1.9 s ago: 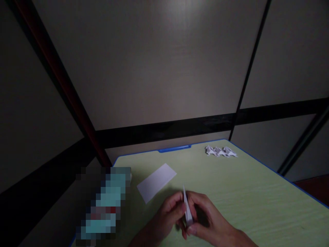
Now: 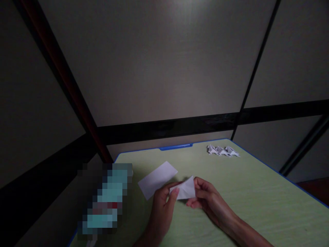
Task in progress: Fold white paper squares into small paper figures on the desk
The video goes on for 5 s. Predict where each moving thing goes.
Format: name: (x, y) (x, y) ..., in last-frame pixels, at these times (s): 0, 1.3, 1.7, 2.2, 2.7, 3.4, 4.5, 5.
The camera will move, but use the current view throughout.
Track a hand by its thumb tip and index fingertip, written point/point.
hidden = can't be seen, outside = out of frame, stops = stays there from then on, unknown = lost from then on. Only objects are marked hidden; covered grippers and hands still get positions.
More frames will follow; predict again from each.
creased white origami paper: (184, 189) (187, 193) (195, 201) (189, 201) (191, 205) (186, 208) (190, 212) (188, 213)
left hand: (180, 189)/(185, 183) (184, 197)/(178, 174) (187, 193)/(188, 187) (183, 188)/(186, 196) (182, 188)/(183, 198) (179, 187)/(185, 192) (182, 191)/(183, 197) (182, 192)/(183, 199)

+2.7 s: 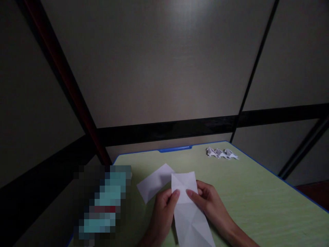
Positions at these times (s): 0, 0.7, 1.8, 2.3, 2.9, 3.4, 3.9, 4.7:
creased white origami paper: (190, 208) (185, 211) (189, 215) (187, 216) (187, 217) (187, 216) (192, 213) (189, 217)
left hand: (181, 190)/(182, 201) (178, 190)/(184, 195) (181, 193)/(182, 200) (181, 195)/(182, 202) (179, 197)/(182, 192) (179, 198)/(186, 197) (184, 196)/(183, 198) (186, 195)/(181, 207)
right hand: (187, 191)/(186, 194) (186, 193)/(183, 193) (185, 197)/(186, 201) (185, 202)/(185, 202) (185, 194)/(192, 201) (186, 195)/(191, 196) (191, 192)/(191, 194) (193, 194)/(198, 203)

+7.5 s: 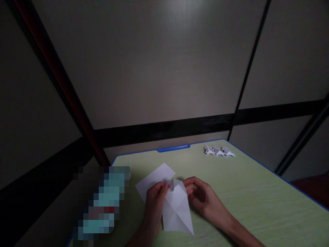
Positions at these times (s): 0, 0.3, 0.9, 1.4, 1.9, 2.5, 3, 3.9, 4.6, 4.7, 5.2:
creased white origami paper: (177, 207) (180, 213) (181, 216) (179, 214) (178, 213) (181, 215) (190, 219) (185, 213) (189, 212) (188, 213) (187, 216)
left hand: (171, 184)/(168, 195) (176, 187)/(173, 198) (178, 194)/(177, 199) (175, 191)/(176, 197) (175, 188)/(173, 197) (178, 190)/(175, 199) (184, 196)/(179, 206) (180, 191)/(178, 197) stops
right hand: (187, 196)/(184, 188) (187, 186)/(190, 197) (184, 193)/(191, 204) (183, 200)/(189, 207) (183, 198)/(183, 208) (185, 195)/(189, 207) (187, 191)/(192, 204) (185, 198)/(185, 197) (185, 192)/(187, 198) (185, 192)/(186, 198) (183, 198)/(185, 200)

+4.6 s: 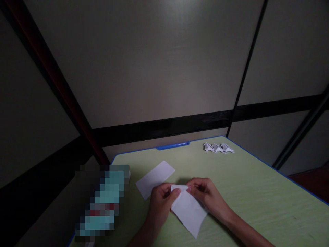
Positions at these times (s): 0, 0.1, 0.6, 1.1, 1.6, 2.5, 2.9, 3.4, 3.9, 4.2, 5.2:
creased white origami paper: (189, 208) (188, 208) (188, 211) (189, 212) (189, 213) (189, 196) (185, 192) (181, 195) (182, 196) (181, 194) (187, 199)
left hand: (181, 190)/(180, 194) (181, 190)/(181, 193) (179, 189)/(179, 194) (181, 190)/(181, 196) (176, 186)/(169, 199) (181, 193)/(176, 203) (178, 187)/(173, 200) (178, 186)/(177, 197) (179, 186)/(181, 193) (177, 185)/(177, 195) (184, 198)/(184, 200)
right hand: (185, 188)/(187, 194) (185, 188)/(186, 194) (183, 194)/(185, 196) (183, 190)/(187, 198) (184, 190)/(189, 198) (187, 185)/(191, 178) (186, 187)/(190, 183) (187, 191)/(179, 188) (190, 197)/(178, 195) (188, 190)/(183, 192) (191, 189)/(187, 187)

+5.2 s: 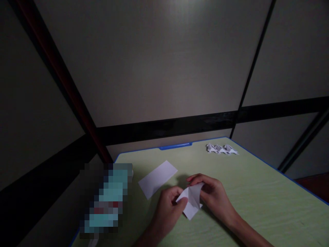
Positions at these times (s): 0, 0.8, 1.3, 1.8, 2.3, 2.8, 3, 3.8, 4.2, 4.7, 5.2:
creased white origami paper: (191, 200) (186, 195) (185, 193) (189, 202) (190, 198) (191, 202) (192, 202) (189, 200) (189, 199) (190, 205) (187, 201)
left hand: (187, 199)/(188, 201) (180, 186)/(180, 195) (181, 185)/(179, 194) (182, 189)/(183, 197) (185, 191)/(188, 190) (187, 194)/(190, 199) (185, 192)/(187, 199) (184, 188)/(186, 199) (183, 187)/(184, 200) (186, 191)/(183, 203) (182, 187)/(182, 200)
right hand: (195, 190)/(191, 188) (191, 199)/(187, 186) (189, 200)/(187, 186) (186, 197)/(189, 196) (186, 189)/(193, 194) (193, 195)/(185, 194) (193, 192)/(187, 193) (191, 194)/(185, 190) (194, 182)/(196, 189) (190, 188)/(196, 197) (189, 187)/(194, 199)

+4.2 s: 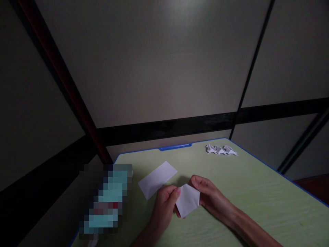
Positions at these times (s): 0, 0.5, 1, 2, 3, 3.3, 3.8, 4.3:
creased white origami paper: (188, 200) (189, 206) (186, 202) (184, 195) (187, 190) (187, 191) (188, 193) (189, 195)
left hand: (182, 188)/(183, 201) (185, 191)/(182, 204) (182, 187)/(181, 200) (178, 184)/(178, 196) (182, 188)/(185, 198) (182, 188)/(185, 200) stops
right hand: (193, 182)/(195, 189) (189, 189)/(195, 197) (188, 188)/(193, 200) (183, 203)/(189, 199) (195, 178)/(192, 180) (193, 178)/(197, 188) (191, 179)/(194, 192) (192, 182)/(192, 191)

